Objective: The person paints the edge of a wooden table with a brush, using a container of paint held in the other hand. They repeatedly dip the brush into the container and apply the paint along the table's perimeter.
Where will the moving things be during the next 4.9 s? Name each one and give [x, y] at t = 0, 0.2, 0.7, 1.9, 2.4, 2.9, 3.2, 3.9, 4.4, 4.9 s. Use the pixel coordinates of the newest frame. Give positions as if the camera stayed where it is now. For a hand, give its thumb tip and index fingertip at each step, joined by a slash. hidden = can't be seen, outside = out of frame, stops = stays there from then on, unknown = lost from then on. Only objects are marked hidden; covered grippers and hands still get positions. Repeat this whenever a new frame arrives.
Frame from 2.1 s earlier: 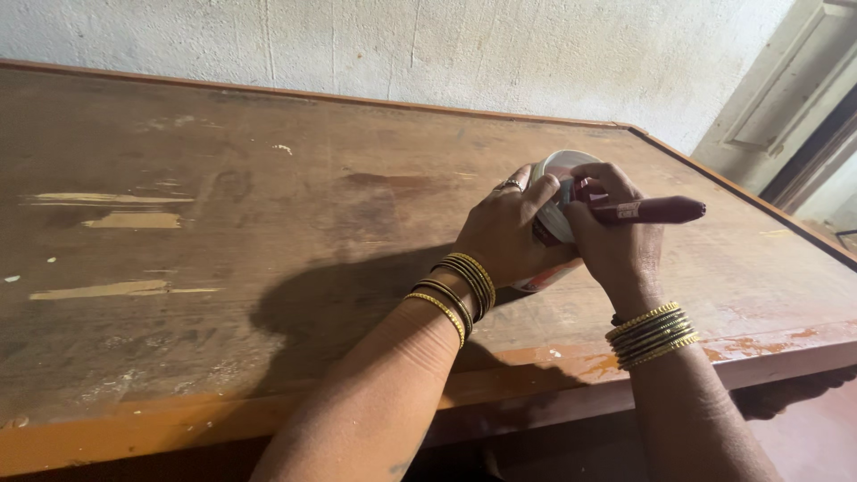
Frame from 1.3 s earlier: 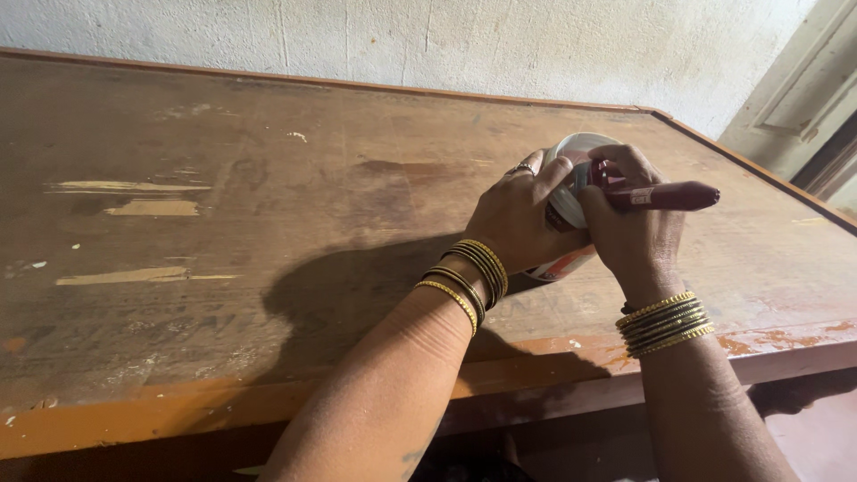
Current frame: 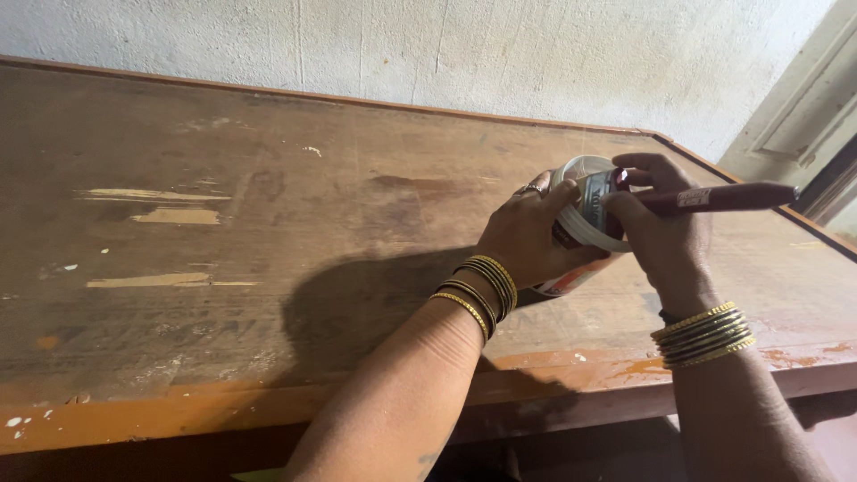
paintbrush with maroon handle: [637, 201] [650, 197] [640, 194] [619, 176] [627, 175] [624, 173] [618, 174] [611, 165] [623, 158] [620, 157]
left hand: [611, 258]/[578, 186] [610, 259]/[577, 201] [606, 254]/[570, 185] [610, 248]/[583, 184] [612, 245]/[586, 181] [610, 244]/[583, 187] [607, 244]/[585, 189] [604, 246]/[568, 173] [606, 247]/[570, 169] [606, 249]/[569, 177]
right hand: [611, 199]/[617, 164] [621, 191]/[627, 155] [608, 186]/[629, 153] [589, 174]/[584, 162] [593, 173]/[586, 161] [588, 172]/[584, 158] [582, 174]/[581, 158] [580, 171]/[586, 158] [594, 161]/[606, 152] [594, 150]/[616, 140]

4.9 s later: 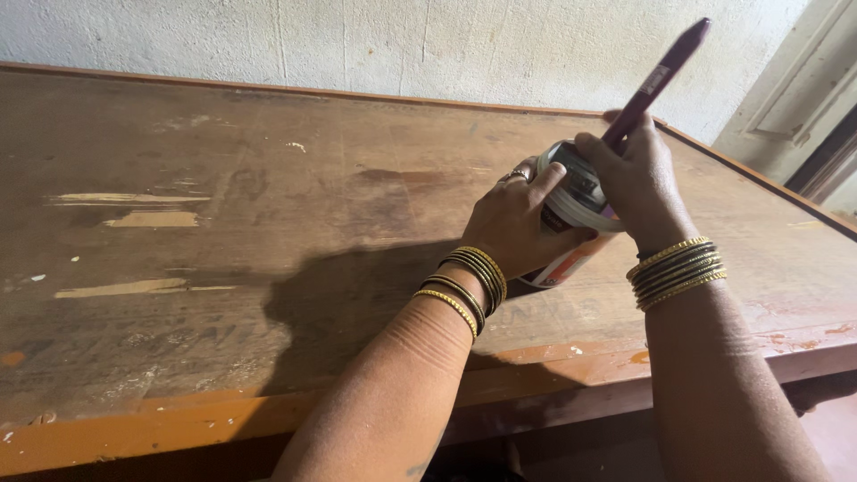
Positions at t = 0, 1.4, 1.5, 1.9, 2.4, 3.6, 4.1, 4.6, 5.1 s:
paintbrush with maroon handle: [608, 142] [617, 144] [619, 146] [616, 152] [615, 152] [618, 153] stops
right hand: [581, 135]/[604, 125] [577, 155]/[597, 131] [577, 164]/[583, 136] [575, 169]/[574, 147] [575, 160]/[573, 148] [574, 153]/[582, 141] [586, 155]/[582, 144] [592, 149]/[584, 142] [592, 147]/[581, 142]

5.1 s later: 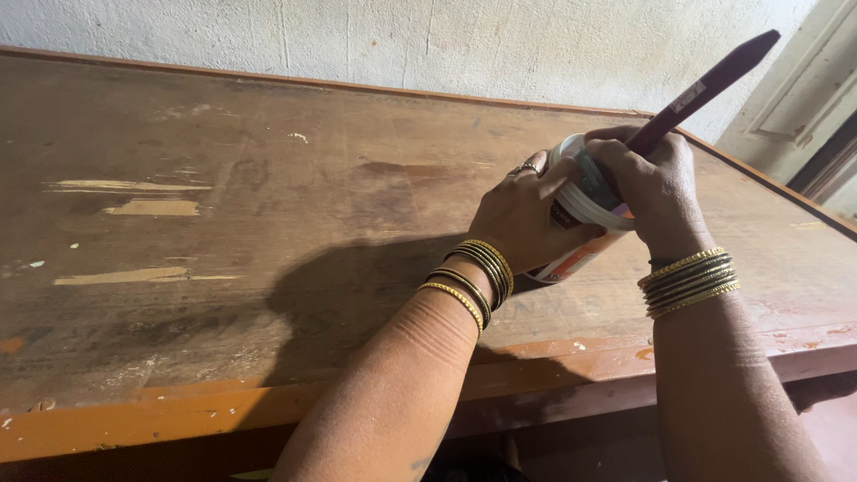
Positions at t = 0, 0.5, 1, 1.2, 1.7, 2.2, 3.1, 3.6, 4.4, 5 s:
paintbrush with maroon handle: [632, 150] [632, 150] [635, 149] [632, 149] [635, 149] [637, 148] [637, 150] [640, 150] [656, 147] [674, 147]
right hand: [602, 144]/[590, 139] [601, 146]/[591, 140] [598, 142]/[594, 138] [597, 144]/[591, 138] [598, 147]/[592, 140] [601, 145]/[594, 139] [601, 144]/[596, 138] [605, 144]/[597, 138] [622, 130]/[615, 125] [653, 122]/[640, 117]

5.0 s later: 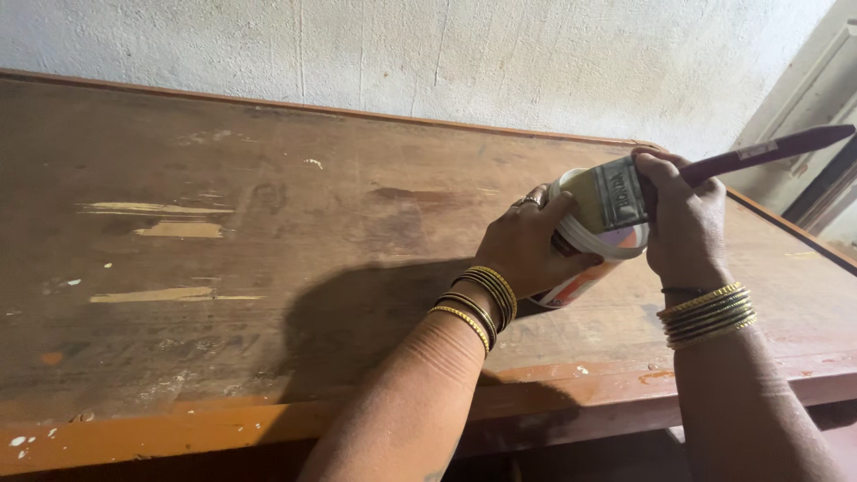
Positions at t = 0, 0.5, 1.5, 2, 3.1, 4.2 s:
paintbrush with maroon handle: [669, 181] [696, 185] [708, 214] [702, 220] [716, 220] [758, 267]
left hand: [599, 263]/[572, 204] [589, 253]/[558, 201] [591, 252]/[556, 202] [586, 258]/[562, 206] [591, 257]/[563, 206] [589, 248]/[553, 201]
right hand: [648, 158]/[637, 153] [683, 162]/[673, 158] [702, 197]/[687, 199] [698, 204]/[685, 207] [711, 201]/[700, 204] [756, 248]/[739, 239]

